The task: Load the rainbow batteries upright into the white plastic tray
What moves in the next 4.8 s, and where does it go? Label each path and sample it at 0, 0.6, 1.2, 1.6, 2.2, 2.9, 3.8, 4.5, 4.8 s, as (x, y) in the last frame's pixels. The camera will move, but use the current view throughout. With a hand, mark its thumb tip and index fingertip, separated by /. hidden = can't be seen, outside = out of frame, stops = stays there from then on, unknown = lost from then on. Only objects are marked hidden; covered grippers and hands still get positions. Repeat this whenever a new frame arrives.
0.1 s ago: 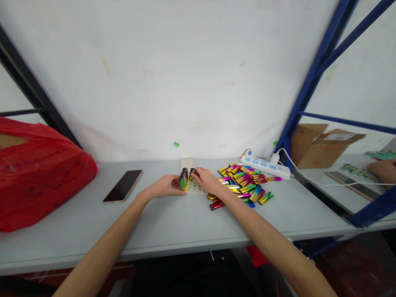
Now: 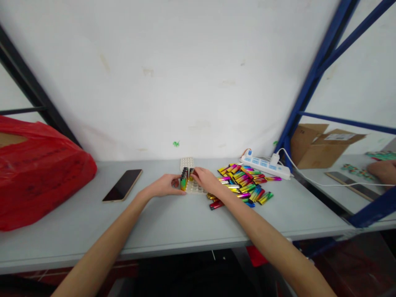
blue-gold battery: hidden (201, 173) (208, 164) (205, 165) (204, 169) (195, 173) (188, 175) stops
magenta-gold battery: hidden hidden hidden hidden hidden hidden hidden (216, 174) (209, 164)
right hand: (191, 175)/(193, 176) (206, 174)/(206, 171) (205, 161)/(207, 161) (200, 163)/(201, 171) (199, 168)/(204, 176) (191, 173)/(195, 177) (213, 169)/(208, 168) (217, 175)/(217, 174) (206, 164)/(205, 164)

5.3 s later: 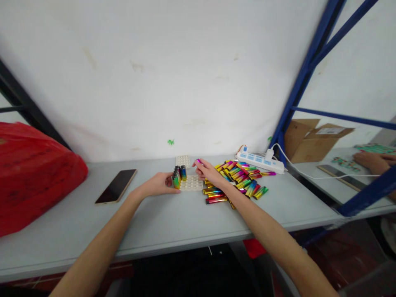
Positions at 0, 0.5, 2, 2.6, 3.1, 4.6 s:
magenta-gold battery: (200, 164) (203, 167) (183, 175) (183, 175) (183, 175) hidden
green-gold battery: hidden hidden hidden (208, 172) (204, 164) (184, 179)
right hand: (195, 162)/(195, 167) (196, 165)/(201, 174) (187, 175)/(191, 175) (211, 173)/(208, 172) (198, 160)/(203, 167) (182, 177)/(187, 181)

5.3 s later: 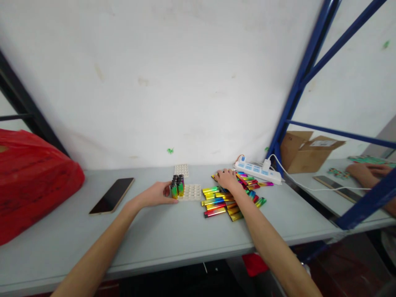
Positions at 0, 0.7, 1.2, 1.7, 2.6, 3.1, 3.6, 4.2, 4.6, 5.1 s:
magenta-gold battery: (216, 177) (205, 169) (203, 172) (200, 175) (197, 179) (198, 178) (186, 189) (178, 192) (176, 195) (176, 195)
right hand: (215, 175)/(218, 173) (211, 160)/(204, 167) (204, 165)/(204, 167) (199, 169)/(197, 175) (195, 169)/(198, 183) (196, 168)/(194, 182) (184, 182)/(186, 183) (175, 198)/(185, 198) (203, 178)/(208, 173) (203, 175)/(205, 178)

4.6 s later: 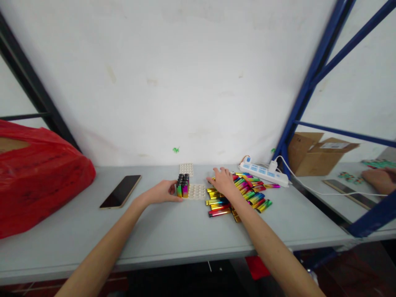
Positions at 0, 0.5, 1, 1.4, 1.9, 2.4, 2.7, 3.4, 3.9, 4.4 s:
silver-gold battery: hidden (211, 179) (202, 174) (200, 175) (201, 175) (200, 177) (198, 174) (199, 174) (193, 182) (191, 183)
right hand: (208, 178)/(213, 172) (208, 175)/(210, 177) (204, 165)/(207, 168) (200, 174)/(199, 168) (195, 173)/(198, 182) (194, 176)/(198, 184) (194, 175)/(196, 182) (194, 174)/(197, 183) (192, 181)/(194, 185) (196, 181)/(197, 184)

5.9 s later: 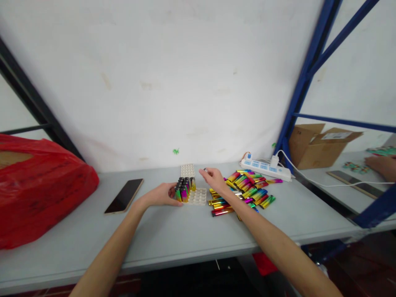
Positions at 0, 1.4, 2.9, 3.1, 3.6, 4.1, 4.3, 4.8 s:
silver-gold battery: (205, 171) (193, 187) stops
magenta-gold battery: hidden hidden (208, 178) (207, 176) (206, 171) (206, 171) (207, 169) (207, 175)
right hand: (200, 170)/(207, 180) (194, 190)/(200, 192) (212, 181)/(205, 175) (213, 178)/(207, 170) (204, 172)/(202, 168) (202, 170)/(201, 169) (201, 168)/(202, 173) (201, 173)/(205, 183)

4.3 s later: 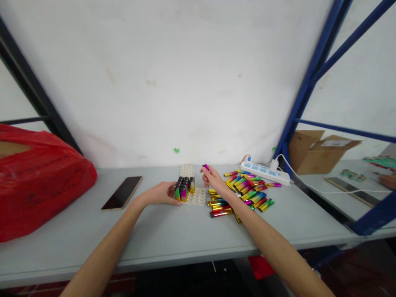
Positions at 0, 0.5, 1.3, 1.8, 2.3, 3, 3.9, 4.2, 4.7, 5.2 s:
magenta-gold battery: (207, 169) (207, 175) (205, 173) (194, 185) (192, 187) stops
red-gold battery: hidden hidden hidden hidden hidden hidden (212, 181) (211, 172) (204, 171) (203, 175)
right hand: (202, 168)/(201, 173) (200, 173)/(205, 183) (199, 171)/(201, 179) (190, 185)/(197, 191) (187, 190)/(194, 187) (226, 173)/(232, 172) (210, 181)/(210, 179) (206, 172)/(207, 171) (202, 170)/(200, 173) (196, 173)/(202, 181)

